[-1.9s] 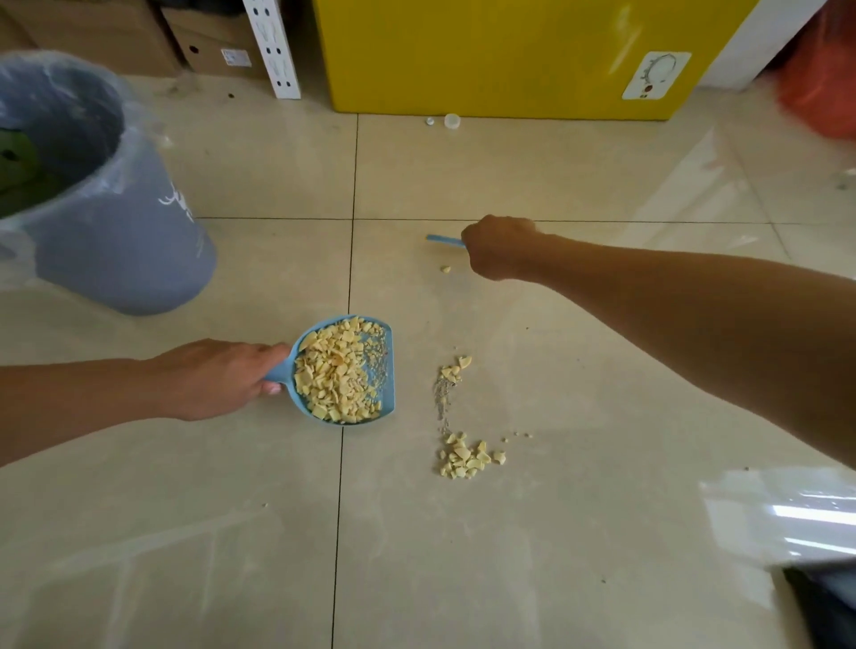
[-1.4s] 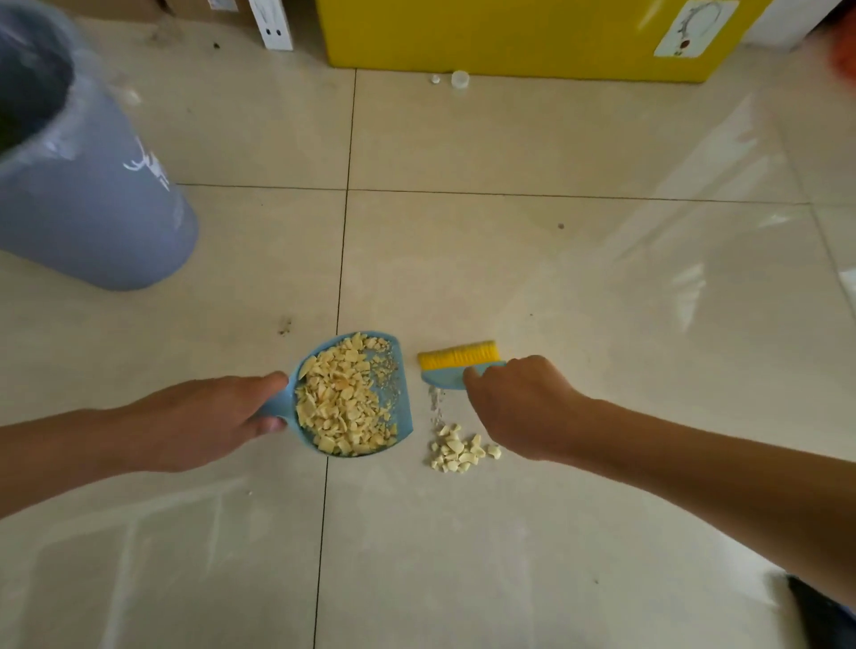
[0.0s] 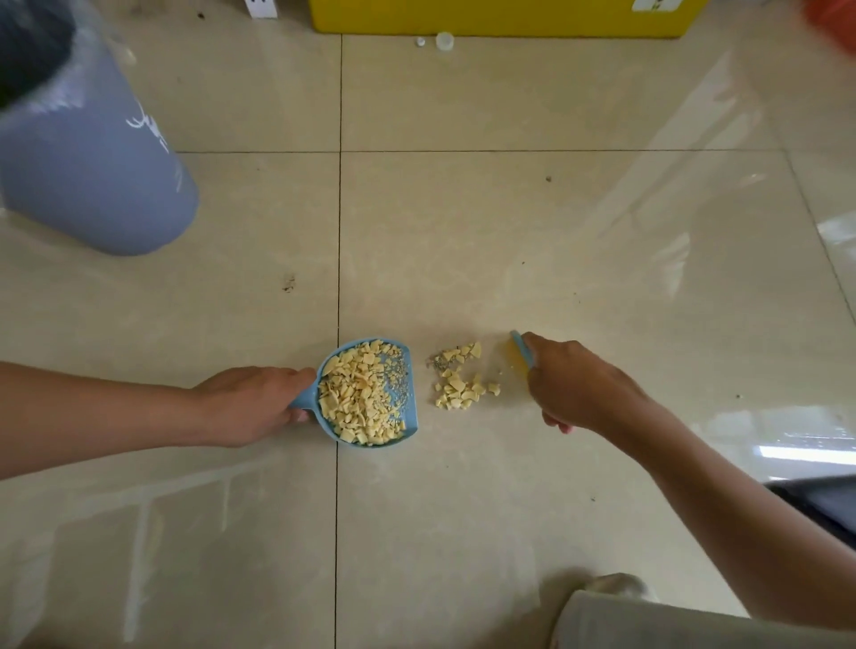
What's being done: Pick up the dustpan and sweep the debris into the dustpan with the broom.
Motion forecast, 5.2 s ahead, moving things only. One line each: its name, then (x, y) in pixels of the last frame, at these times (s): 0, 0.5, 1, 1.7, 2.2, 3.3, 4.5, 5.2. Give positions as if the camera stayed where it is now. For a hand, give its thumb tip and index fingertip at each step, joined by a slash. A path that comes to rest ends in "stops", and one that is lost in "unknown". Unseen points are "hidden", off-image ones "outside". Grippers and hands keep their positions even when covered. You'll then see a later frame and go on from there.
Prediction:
small blue dustpan: (365, 392) (392, 388) (381, 391) (354, 437) (355, 427) (344, 367) (376, 345) (352, 346)
blue hand broom with yellow bristles: (519, 352) (443, 385) (459, 350) (418, 623) (434, 494) (450, 315) (428, 324) (448, 326)
pile of pale yellow debris flakes: (361, 392) (391, 389) (380, 391) (350, 437) (353, 427) (341, 369) (375, 346) (351, 347)
left hand: (309, 410)/(304, 395) (339, 406)/(341, 373) (329, 407)/(325, 385) (289, 426)/(288, 411) (292, 418)/(297, 402) (284, 385)/(272, 372) (326, 371)/(309, 355) (296, 358)/(281, 344)
right hand: (556, 373)/(526, 360) (467, 385)/(431, 375) (499, 359)/(453, 329) (427, 575)/(460, 605) (429, 458)/(454, 467) (467, 281)/(481, 294) (443, 296)/(446, 298) (460, 293)/(467, 303)

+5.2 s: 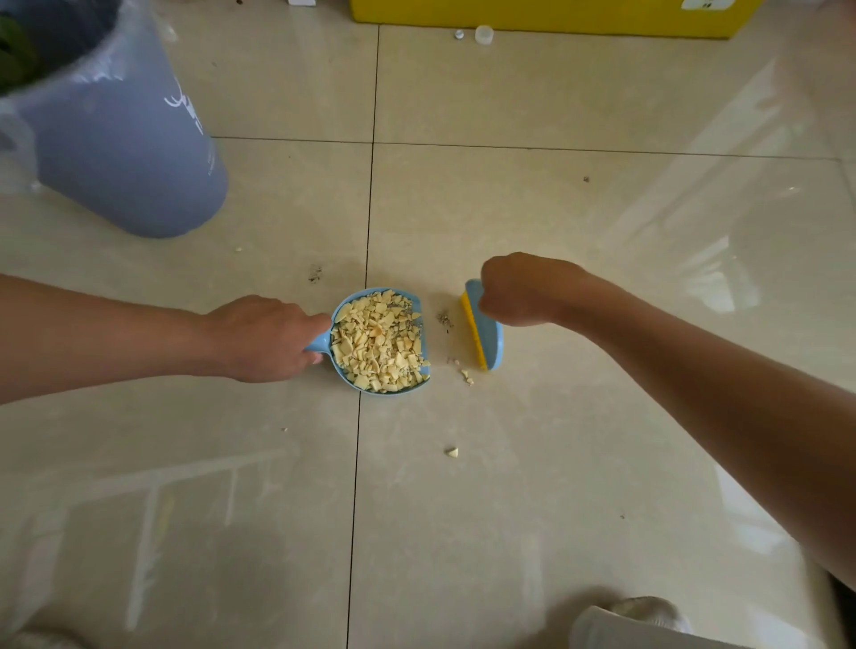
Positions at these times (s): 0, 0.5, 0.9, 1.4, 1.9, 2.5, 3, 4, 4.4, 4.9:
small blue dustpan: (379, 341) (391, 346) (387, 347) (382, 370) (380, 373) (365, 384) (374, 402) (358, 377) (353, 384) (362, 391)
blue hand broom with yellow bristles: (483, 325) (475, 309) (457, 317) (443, 375) (459, 400) (494, 446) (424, 400) (434, 370) (476, 369) (419, 385)
pile of pale yellow debris flakes: (377, 343) (390, 346) (387, 347) (379, 371) (378, 374) (364, 384) (370, 402) (355, 378) (350, 384) (359, 391)
left hand: (321, 350)/(307, 335) (334, 353)/(324, 334) (329, 354)/(320, 337) (323, 368)/(325, 348) (322, 375)/(323, 351) (305, 385)/(308, 362) (315, 399)/(322, 371) (299, 401)/(280, 386) (289, 400)/(275, 380) (301, 401)/(294, 380)
right hand: (497, 291)/(505, 302) (483, 271)/(497, 285) (470, 274)/(492, 293) (458, 352)/(465, 361) (458, 352)/(462, 363) (505, 420)/(504, 406) (445, 388)/(439, 343) (484, 405)/(486, 412) (487, 335)/(507, 363) (440, 353)/(434, 362)

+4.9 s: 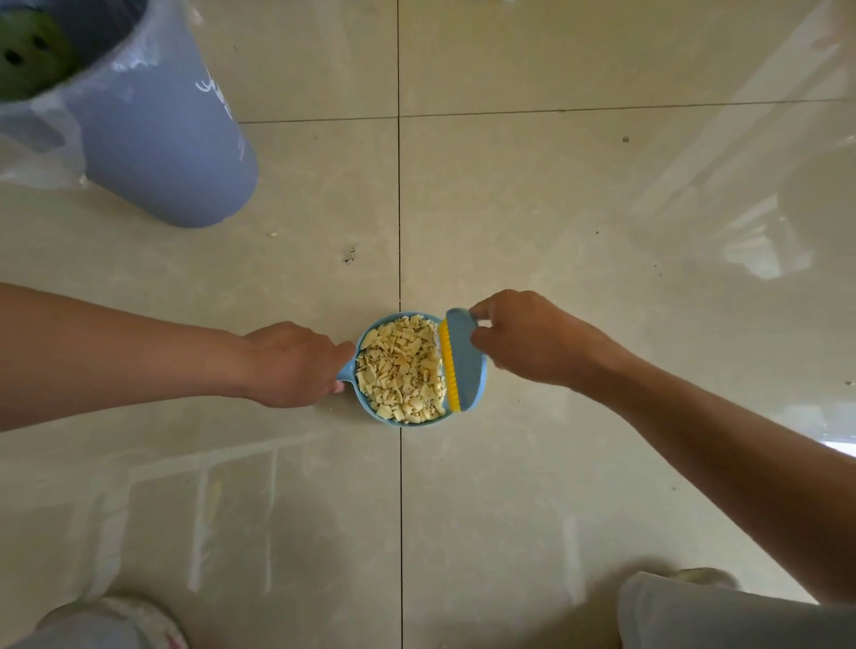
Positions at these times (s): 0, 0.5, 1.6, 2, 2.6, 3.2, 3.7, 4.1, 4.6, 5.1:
small blue dustpan: (403, 369) (405, 369) (385, 371) (370, 376) (310, 381) (378, 358) (437, 349) (443, 354) (441, 356) (430, 359)
blue hand broom with yellow bristles: (463, 360) (459, 362) (476, 364) (483, 332) (412, 404) (570, 294) (544, 299) (572, 324) (536, 343) (535, 351)
pile of pale yellow debris flakes: (400, 369) (402, 371) (382, 371) (367, 376) (307, 381) (375, 358) (434, 349) (441, 353) (438, 356) (427, 359)
left hand: (345, 380)/(336, 360) (347, 379)/(340, 358) (327, 379)/(322, 356) (308, 383)/(307, 368) (243, 388)/(243, 378) (316, 367)/(316, 352) (384, 361)/(378, 342) (391, 364)/(388, 342) (388, 368)/(383, 344) (376, 373)/(371, 351)
right hand: (484, 327)/(477, 337) (477, 338)/(477, 347) (489, 339)/(488, 342) (518, 313)/(491, 298) (437, 371)/(427, 372) (606, 269)/(595, 281) (564, 327)/(565, 329) (595, 307)/(616, 339) (574, 319)/(583, 346) (566, 325)/(571, 356)

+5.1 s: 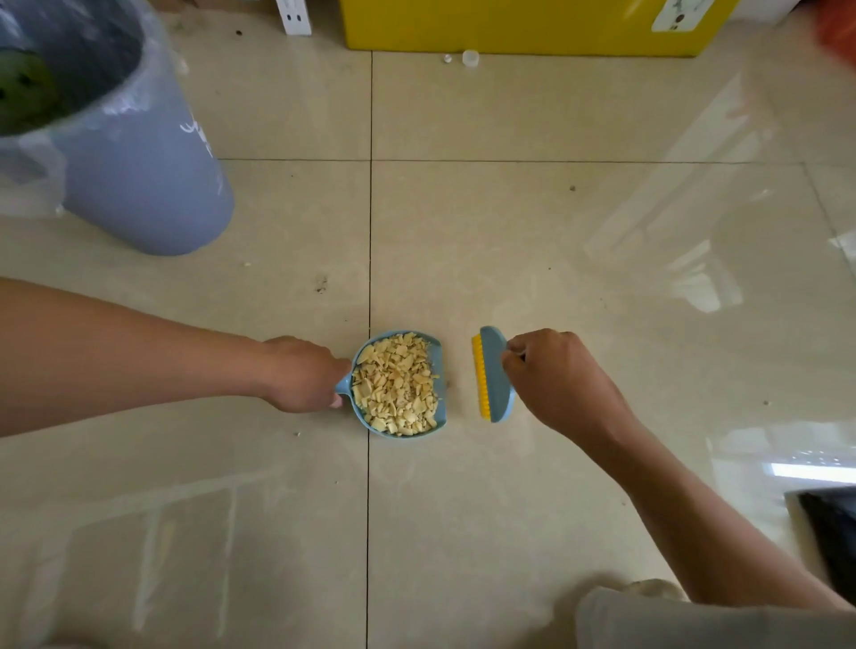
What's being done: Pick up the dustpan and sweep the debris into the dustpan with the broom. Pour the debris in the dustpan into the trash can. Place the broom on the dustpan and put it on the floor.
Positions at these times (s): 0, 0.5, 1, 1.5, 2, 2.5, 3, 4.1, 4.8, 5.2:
small blue dustpan: (397, 384) (390, 387) (370, 392) (363, 386) (328, 274) outside outside outside outside outside
blue hand broom with yellow bristles: (492, 375) (490, 376) (467, 391) (465, 345) (395, 162) outside outside (50, 33) outside outside
pile of pale yellow debris flakes: (395, 384) (387, 387) (367, 391) (363, 387) (337, 286) outside outside (86, 133) stops
left hand: (344, 398)/(340, 377) (336, 401)/(334, 382) (315, 405)/(315, 387) (307, 397)/(313, 379) (250, 296)/(233, 287) outside outside outside outside outside
right hand: (519, 350)/(524, 378) (517, 352)/(518, 373) (480, 365)/(483, 385) (500, 318)/(486, 342) (455, 128)/(456, 140) outside outside outside outside outside

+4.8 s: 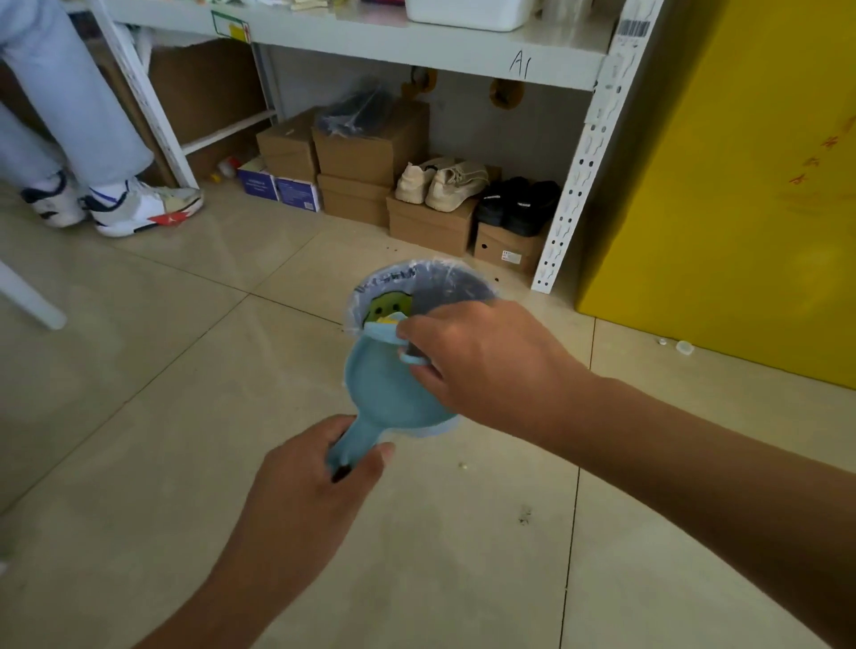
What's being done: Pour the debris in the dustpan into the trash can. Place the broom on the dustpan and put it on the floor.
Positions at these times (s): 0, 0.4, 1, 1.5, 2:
small blue dustpan: (395, 381) (422, 360) (430, 489) (397, 476) (388, 470)
blue hand broom with yellow bristles: (389, 332) (421, 349) (430, 480) (397, 472) (392, 464)
left hand: (387, 446)/(359, 467) (416, 441)/(420, 434) (406, 611)/(406, 541) (378, 555)/(385, 541) (373, 527)/(363, 526)
right hand: (408, 346)/(400, 338) (406, 413)/(385, 364) (418, 595)/(411, 537) (394, 552)/(381, 484) (399, 529)/(385, 476)

